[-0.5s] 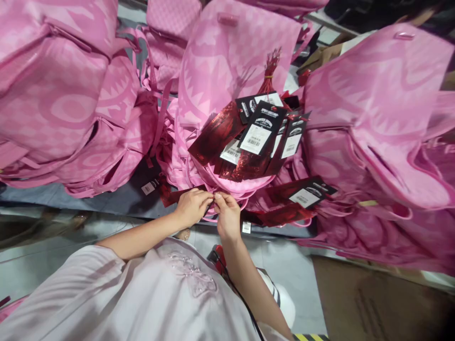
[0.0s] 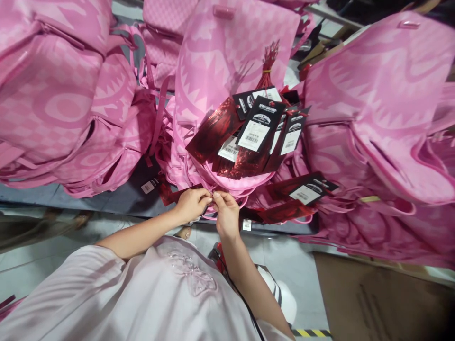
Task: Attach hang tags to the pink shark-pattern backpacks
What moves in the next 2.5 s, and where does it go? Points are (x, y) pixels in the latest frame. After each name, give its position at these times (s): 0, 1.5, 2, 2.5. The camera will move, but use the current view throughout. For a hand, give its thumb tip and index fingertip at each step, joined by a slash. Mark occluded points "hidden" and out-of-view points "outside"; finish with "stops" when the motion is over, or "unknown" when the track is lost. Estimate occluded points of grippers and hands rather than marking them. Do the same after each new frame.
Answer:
black and red hang tag with loop fastener: (212, 202) (206, 208) (207, 209) (205, 213)
left hand: (210, 199)/(211, 201) (211, 195)/(206, 193) stops

